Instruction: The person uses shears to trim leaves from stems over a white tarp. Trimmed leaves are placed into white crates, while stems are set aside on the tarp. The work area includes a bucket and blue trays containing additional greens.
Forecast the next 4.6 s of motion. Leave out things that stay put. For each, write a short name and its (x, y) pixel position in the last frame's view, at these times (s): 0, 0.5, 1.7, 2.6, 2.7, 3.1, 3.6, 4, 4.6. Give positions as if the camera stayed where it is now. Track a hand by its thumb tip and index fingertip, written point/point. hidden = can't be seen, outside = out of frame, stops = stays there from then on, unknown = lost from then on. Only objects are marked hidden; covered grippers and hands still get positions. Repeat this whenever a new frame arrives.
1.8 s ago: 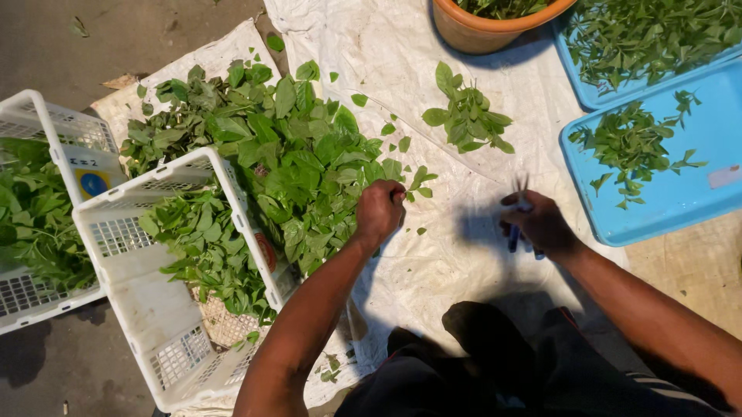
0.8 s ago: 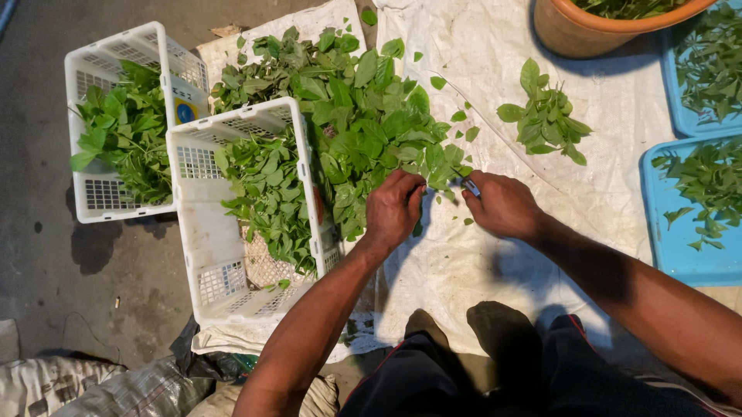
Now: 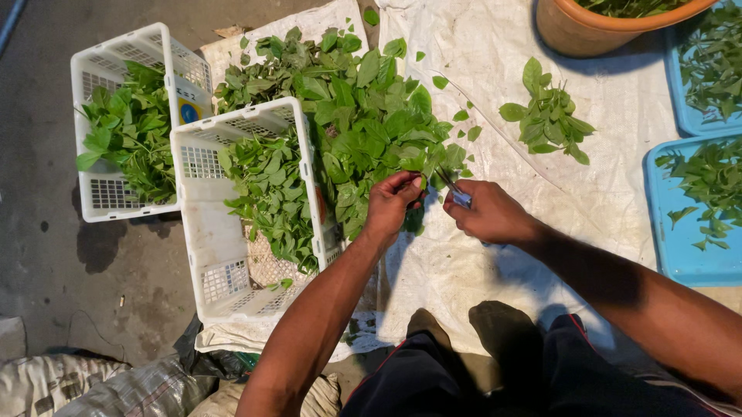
blue-handled shears: (458, 196) (460, 195) (487, 179) (620, 140) (606, 137) (592, 131) (578, 140) (524, 158) (505, 162)
small leafy sprig: (431, 171) (435, 175) (446, 191) hidden hidden hidden hidden hidden hidden
green leafy sprig: hidden hidden hidden (574, 144) (574, 144) (558, 138) (524, 143) (462, 161) (457, 164)
left hand: (420, 182)/(422, 177) (423, 189)/(424, 186) (433, 204)/(434, 197) (460, 214)/(461, 204) (457, 215)/(460, 205) (460, 212)/(462, 203) (477, 209)/(477, 204) (472, 180)/(475, 168) (462, 179)/(461, 172)
right hand: (449, 209)/(452, 209) (446, 206)/(449, 208) (469, 194)/(463, 189) (591, 145)/(602, 142) (578, 145)/(589, 139) (571, 141)/(579, 135) (546, 146)/(550, 138) (496, 163)/(496, 156) (474, 178)/(474, 165)

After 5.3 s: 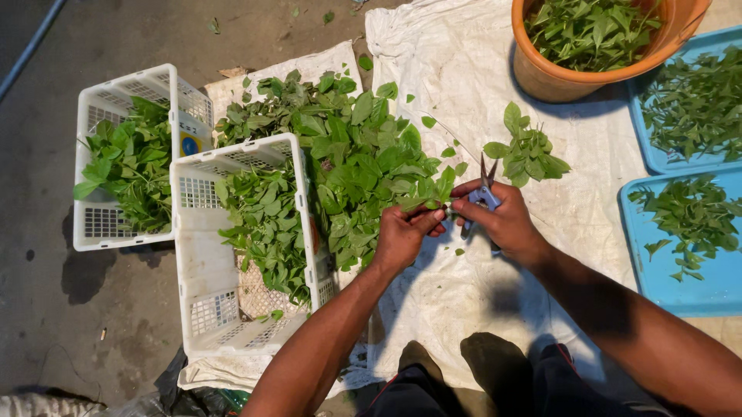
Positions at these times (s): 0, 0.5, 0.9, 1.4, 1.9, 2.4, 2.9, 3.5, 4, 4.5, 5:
blue-handled shears: (485, 196) (478, 199) (479, 200) (455, 228) (463, 224) (464, 234) (450, 239) (492, 211) (664, 171) (515, 132) (613, 165)
green leafy sprig: (441, 190) (446, 197) (441, 197) (423, 199) (425, 201) (419, 211) (420, 220) (463, 220) hidden hidden hidden
broad-leaved sprig: hidden hidden hidden hidden hidden hidden hidden hidden (538, 163) (523, 164) (551, 185)
left hand: (440, 214)/(442, 209) (440, 221)/(441, 213) (428, 216)/(433, 206) (410, 215)/(412, 200) (405, 216)/(412, 203) (405, 214)/(407, 205) (409, 216)/(409, 207) (448, 224)/(448, 218) (456, 231)/(455, 218) (448, 235)/(445, 223) (463, 232)/(461, 221)
right hand: (458, 207)/(455, 199) (456, 215)/(453, 208) (460, 207)/(457, 205) (449, 245)/(450, 240) (450, 243)/(454, 236) (460, 257)/(460, 245) (453, 254)/(453, 247) (469, 222)/(470, 221) (643, 160)/(648, 153) (520, 143)/(517, 140) (581, 175)/(584, 170)

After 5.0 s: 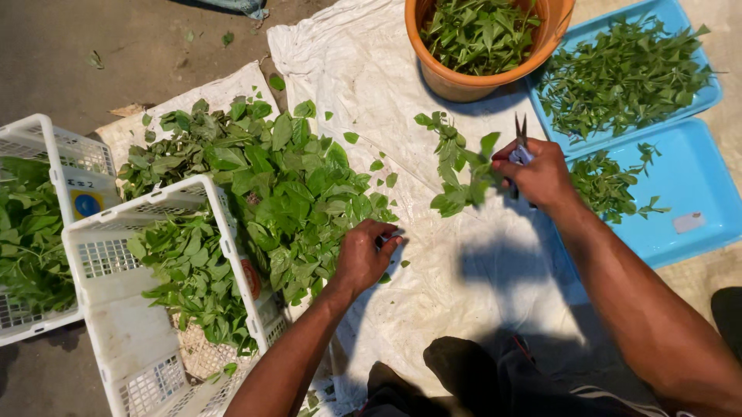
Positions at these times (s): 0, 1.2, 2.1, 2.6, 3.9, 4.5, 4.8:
blue-handled shears: (521, 152) (391, 236) (373, 230) (357, 224) (360, 239) (379, 222) (401, 210)
broad-leaved sprig: (468, 183) (317, 210) (310, 219) (315, 222) (327, 230) (343, 237) (366, 232)
left hand: (400, 241)/(396, 230) (336, 214)/(334, 207) (328, 233)/(331, 222) (326, 244)/(334, 240) (327, 244)/(338, 245) (334, 243)/(343, 247) (353, 237)/(363, 241)
right hand: (496, 165)/(498, 160) (383, 251)/(377, 234) (361, 247)/(365, 242) (346, 240)/(350, 227) (359, 253)/(364, 241) (366, 240)/(363, 235) (384, 224)/(383, 224)

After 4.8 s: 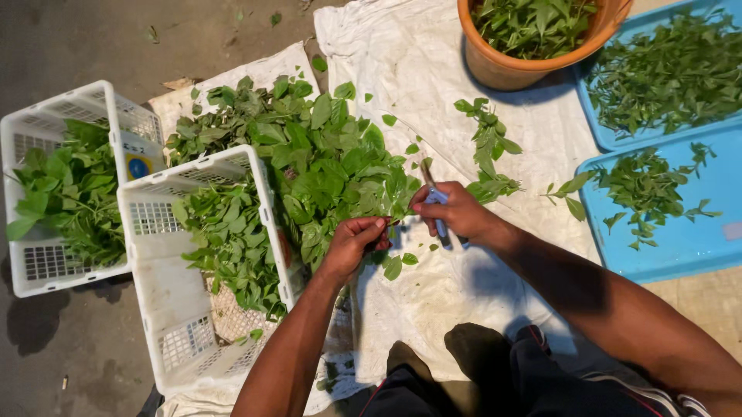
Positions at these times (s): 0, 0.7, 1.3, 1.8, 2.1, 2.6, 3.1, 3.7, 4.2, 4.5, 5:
blue-handled shears: (435, 197) (542, 121) (533, 159) (452, 192) (431, 198) (423, 190) (426, 203) (398, 213) (398, 208) (405, 202) (410, 198)
green leafy sprig: (489, 174) (489, 174) (485, 168) (400, 182) (387, 190) (392, 183) (382, 193) (372, 192) (368, 195) (367, 196) (375, 206)
left hand: (384, 220)/(393, 225) (396, 229)/(404, 223) (407, 232)/(411, 225) (420, 206)/(421, 196) (405, 206)/(406, 200) (394, 213)/(395, 203) (370, 210)/(367, 202) (352, 207)/(348, 200) (360, 214)/(360, 209) (359, 218)/(361, 209) (365, 227)/(367, 218)
right hand: (416, 209)/(415, 209) (520, 131)/(518, 126) (511, 174)/(512, 170) (432, 200)/(426, 196) (413, 206)/(410, 205) (400, 199)/(399, 196) (415, 220)/(416, 210) (390, 224)/(390, 220) (394, 223)/(397, 207) (401, 221)/(405, 208) (416, 212)/(414, 200)

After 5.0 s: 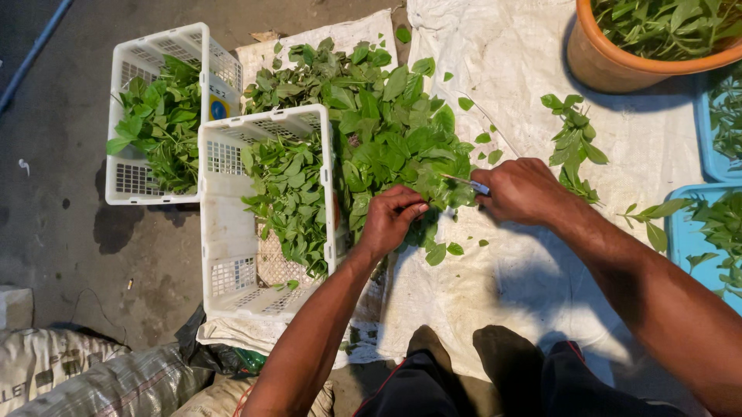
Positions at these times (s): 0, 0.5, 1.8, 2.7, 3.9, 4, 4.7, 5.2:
blue-handled shears: (478, 188) (471, 206) (628, 214) (524, 200) (479, 211) (471, 210) (475, 197) (466, 188)
green leafy sprig: (577, 188) (577, 188) (577, 188) (468, 171) (444, 169) (441, 168) (443, 180) (436, 180)
left hand: (424, 208)/(428, 199) (431, 216)/(436, 211) (474, 247)/(482, 230) (490, 202)/(490, 195) (431, 193)/(426, 185) (429, 191)/(423, 183) (419, 194)/(416, 185) (418, 199)/(417, 189)
right hand: (481, 204)/(481, 191) (473, 216)/(474, 209) (605, 211)/(612, 210) (500, 203)/(495, 197) (467, 226)/(469, 219) (462, 227)/(466, 217) (473, 208)/(478, 197) (466, 192)/(471, 184)

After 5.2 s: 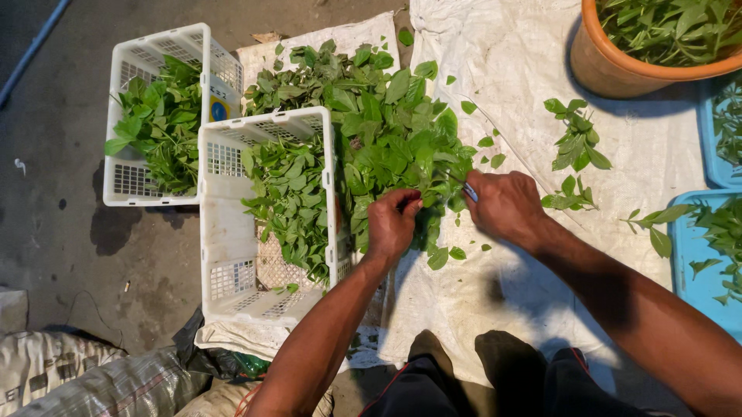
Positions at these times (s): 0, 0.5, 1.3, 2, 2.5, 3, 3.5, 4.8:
blue-handled shears: (468, 191) (470, 189) (469, 197) (477, 197) (534, 185) (694, 98) (656, 209) (536, 172)
green leafy sprig: (438, 183) (437, 187) (438, 195) (446, 194) (488, 188) hidden hidden hidden
narrow-leaved sprig: (656, 224) (656, 224) (656, 224) (656, 224) (656, 224) (656, 224) (650, 223) (473, 179)
left hand: (419, 202)/(419, 192) (413, 203)/(418, 193) (427, 210)/(429, 205) (440, 208)/(445, 204) (477, 212)/(478, 194) (471, 223)/(474, 212) (480, 237)/(484, 226) (451, 198)/(448, 192)
right hand: (468, 196)/(473, 188) (469, 209)/(467, 196) (473, 219)/(468, 200) (454, 207)/(451, 205) (509, 189)/(506, 190) (656, 96)/(649, 92) (663, 234)/(660, 222) (520, 192)/(516, 168)

